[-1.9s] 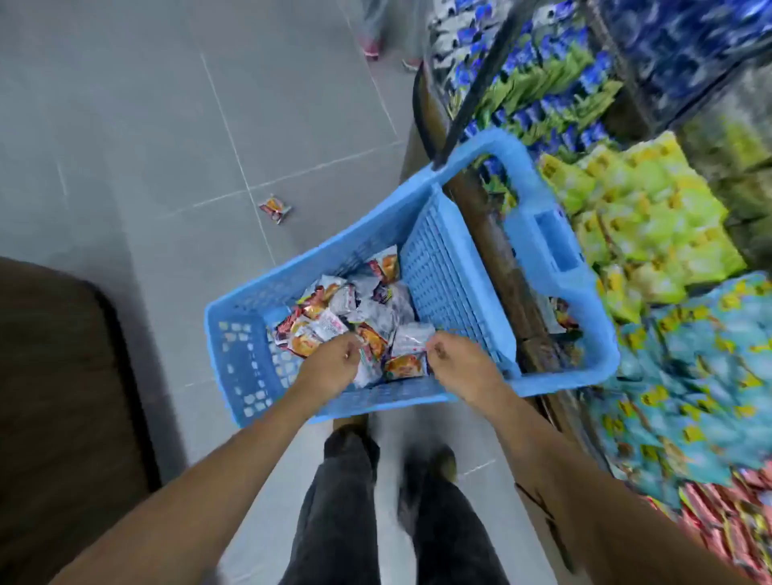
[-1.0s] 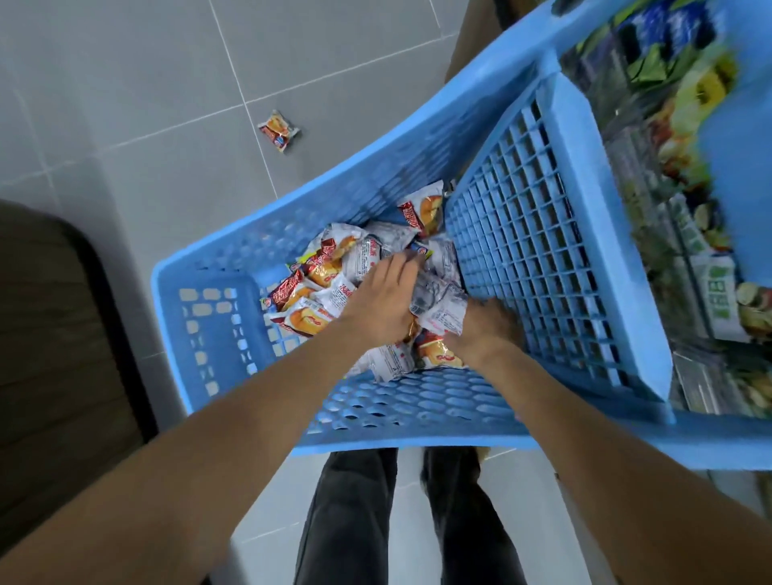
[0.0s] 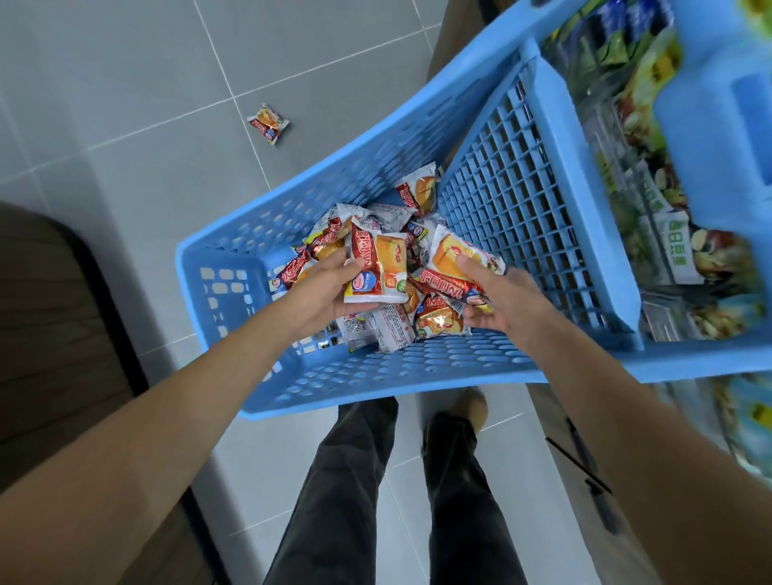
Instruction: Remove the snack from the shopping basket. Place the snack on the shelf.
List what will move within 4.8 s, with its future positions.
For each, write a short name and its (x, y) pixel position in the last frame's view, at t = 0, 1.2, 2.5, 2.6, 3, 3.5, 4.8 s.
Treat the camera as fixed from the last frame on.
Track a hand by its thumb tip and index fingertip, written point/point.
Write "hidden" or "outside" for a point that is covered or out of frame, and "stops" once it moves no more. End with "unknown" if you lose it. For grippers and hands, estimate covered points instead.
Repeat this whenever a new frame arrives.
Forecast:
red and white cake packet: (378, 265) (448, 271) (492, 311) (545, 304) (654, 346) (685, 377) outside
red and white cake packet: (458, 268) (466, 313) hidden hidden hidden hidden hidden
red and white cake packet: hidden hidden hidden (463, 289) (463, 289) (472, 296) outside
left hand: (366, 260)/(376, 247) (445, 266)/(455, 262) (411, 255)/(420, 280) (412, 270)/(415, 281) (446, 312)/(469, 262) (445, 294)/(465, 262) outside
right hand: (453, 260)/(464, 277) (459, 283)/(442, 288) (481, 310)/(492, 295) (532, 299)/(551, 287) (628, 345)/(666, 321) (664, 380)/(691, 358) outside

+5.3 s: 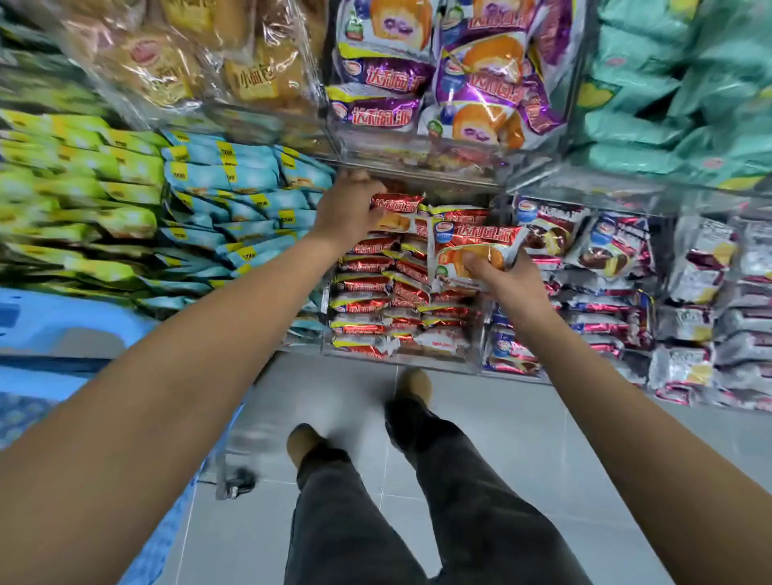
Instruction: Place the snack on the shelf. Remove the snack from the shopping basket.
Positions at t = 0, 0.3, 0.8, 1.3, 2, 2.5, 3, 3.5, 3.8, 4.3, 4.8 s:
red and white cake packet: (475, 253) (461, 251) (399, 237) (382, 225) (373, 243) (367, 243) stops
red and white cake packet: (397, 213) (393, 209) (381, 195) stops
red and white cake packet: hidden hidden hidden hidden hidden hidden hidden (35, 511) (35, 511) (44, 495) (40, 488)
left hand: (385, 204)/(381, 186) (369, 204)/(366, 189) (357, 230)/(353, 233) (357, 242)/(351, 210) (345, 260)/(345, 226) (340, 333)/(342, 319) outside outside (31, 530)/(7, 526) (52, 494)/(17, 506) (55, 487)/(25, 495)
right hand: (461, 251)/(475, 244) (448, 248)/(459, 248) (384, 243)/(402, 235) (373, 238)/(399, 230) (385, 240)/(395, 231) (418, 304)/(419, 301) (117, 467)/(128, 474) (4, 509)/(33, 511) (77, 449)/(98, 453) (101, 437)/(110, 437) (62, 416)/(46, 387)

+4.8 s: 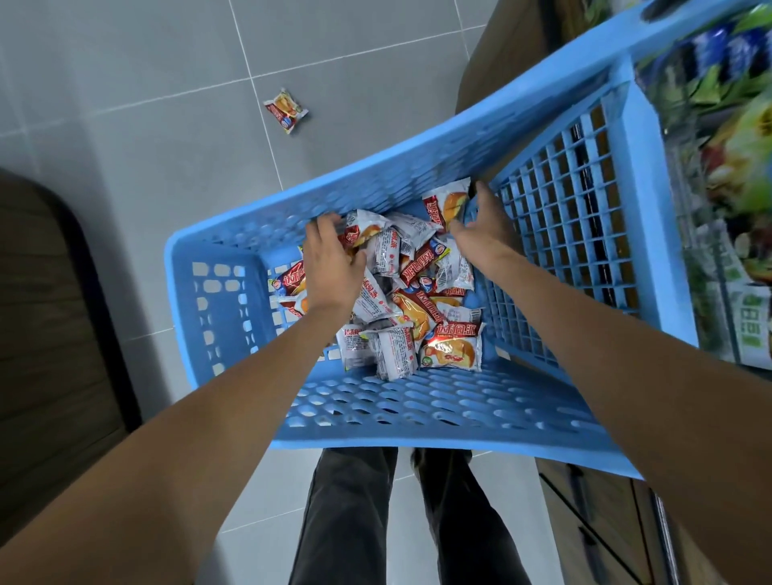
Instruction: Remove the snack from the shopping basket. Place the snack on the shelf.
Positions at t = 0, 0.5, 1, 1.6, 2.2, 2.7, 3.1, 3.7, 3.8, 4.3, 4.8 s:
red and white cake packet: (352, 233) (351, 205) (347, 201) (302, 229) (486, 495) outside outside outside outside outside outside
red and white cake packet: (448, 203) (446, 189) (432, 194) (439, 230) outside outside outside outside outside outside outside
left hand: (361, 250)/(338, 219) (357, 220)/(344, 191) (355, 213)/(336, 187) (298, 228)/(257, 228) (475, 464)/(464, 415) outside outside outside outside outside outside
right hand: (454, 218)/(476, 176) (444, 200)/(465, 158) (424, 204)/(444, 179) (442, 220)/(443, 230) outside outside outside outside outside outside outside

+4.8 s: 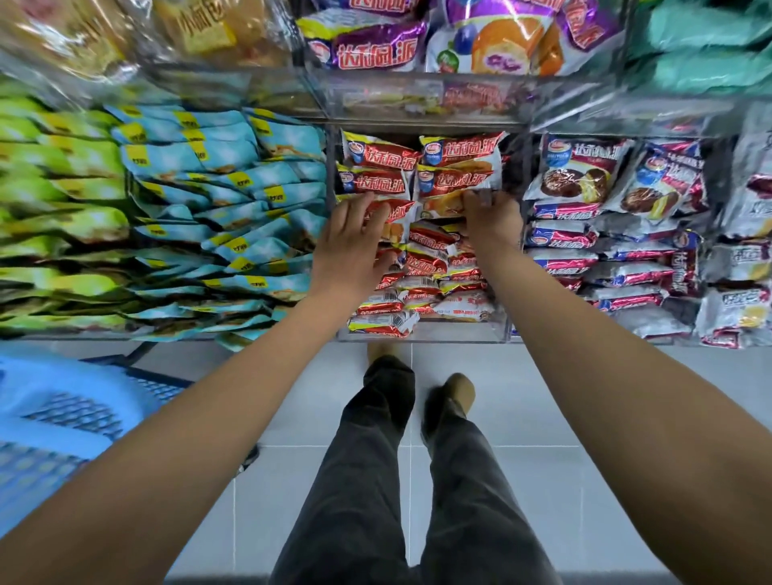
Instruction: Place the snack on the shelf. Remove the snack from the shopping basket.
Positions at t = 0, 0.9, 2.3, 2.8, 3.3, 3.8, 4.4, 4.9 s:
red and white cake packet: (456, 191) (460, 206) stops
red and white cake packet: hidden hidden (116, 525) (79, 559) (125, 460) (128, 461) (76, 464) (44, 486)
red and white cake packet: hidden hidden (78, 471) (78, 471) (91, 453) (132, 428) (75, 490) (32, 532)
left hand: (391, 250)/(379, 206) outside/(296, 578) (117, 537)/(106, 536) outside/(61, 577) (81, 473)/(76, 445) (121, 456)/(114, 410) (92, 497)/(55, 491) (7, 547)/(21, 538)
right hand: (470, 190)/(474, 203) (397, 516)/(391, 508) (110, 483)/(122, 490) (57, 527)/(81, 548) (110, 459)/(123, 443) (118, 450)/(113, 430) (89, 474)/(89, 473) (43, 505)/(59, 481)

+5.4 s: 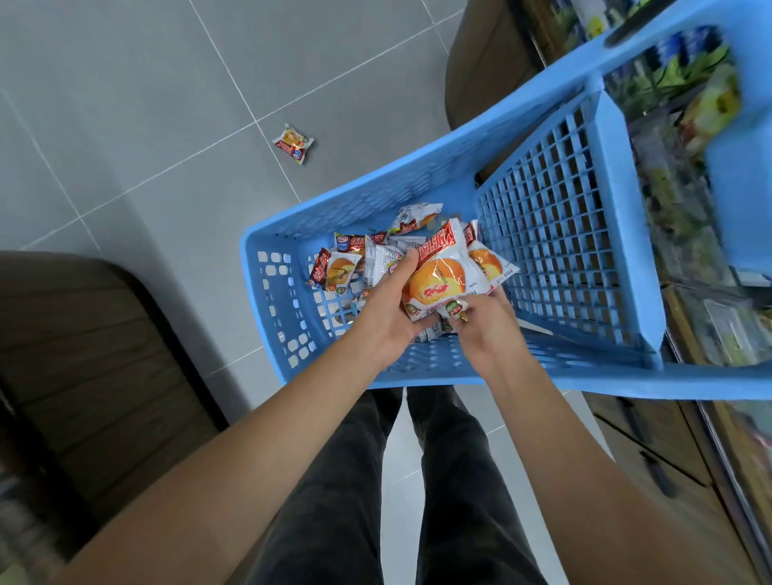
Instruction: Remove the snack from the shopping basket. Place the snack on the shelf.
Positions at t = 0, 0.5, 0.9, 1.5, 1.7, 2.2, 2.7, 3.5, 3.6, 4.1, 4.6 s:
red and white cake packet: (487, 263) (440, 323) (431, 316) (434, 301) (436, 301) (506, 379) outside hidden hidden hidden hidden
red and white cake packet: (442, 271) (429, 291) (431, 285) (434, 273) (437, 271) (524, 337) outside outside outside outside outside
red and white cake packet: (334, 269) (334, 269) (336, 264) (342, 263) (338, 260) (402, 268) outside outside outside outside outside
left hand: (418, 253)/(433, 259) (423, 264)/(417, 271) (360, 259)/(367, 264) (350, 270)/(330, 260) (352, 261)/(338, 262) (392, 297)/(391, 282) outside outside outside outside outside
right hand: (447, 293)/(457, 261) (474, 269)/(435, 285) (432, 280)/(438, 275) (436, 267)/(442, 264) (438, 266)/(443, 262) (531, 335)/(545, 330) outside outside outside outside outside

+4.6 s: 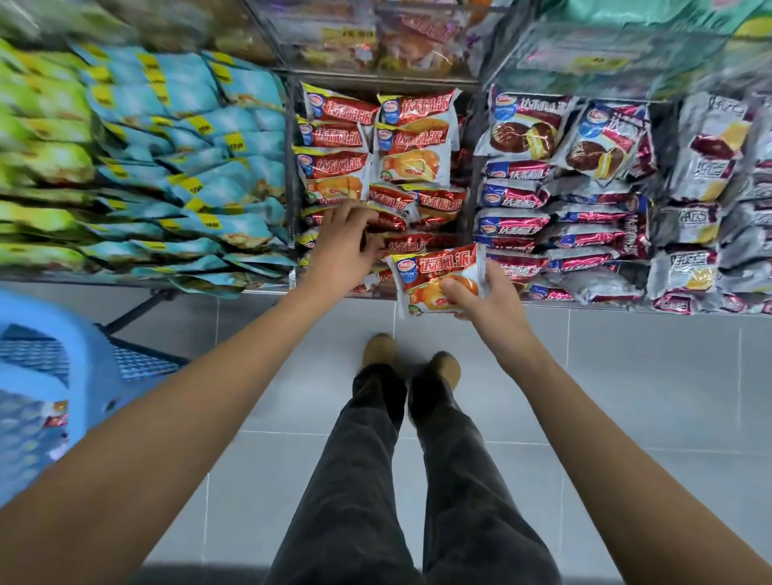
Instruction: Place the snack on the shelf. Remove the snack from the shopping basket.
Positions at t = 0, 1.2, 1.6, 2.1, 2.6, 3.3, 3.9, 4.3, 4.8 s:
red and white cake packet: (438, 279) (403, 260) (405, 254) (407, 254) (402, 257) (402, 257) hidden hidden hidden
red and white cake packet: (73, 453) (73, 453) (73, 453) (73, 453) (73, 453) (73, 453) (73, 453) (76, 449) (103, 434)
left hand: (378, 235)/(372, 218) (393, 288)/(386, 266) (387, 284)/(380, 267) (391, 277)/(380, 262) (385, 282)/(380, 259) (270, 549)/(278, 539) outside (33, 491)/(39, 482) (70, 446)/(60, 460)
right hand: (443, 275)/(456, 260) (418, 254)/(416, 257) (415, 258)/(410, 256) (417, 277)/(422, 261) (419, 276)/(426, 267) (381, 497)/(381, 494) (10, 573)/(18, 567) (17, 451)/outside (72, 433)/(81, 437)

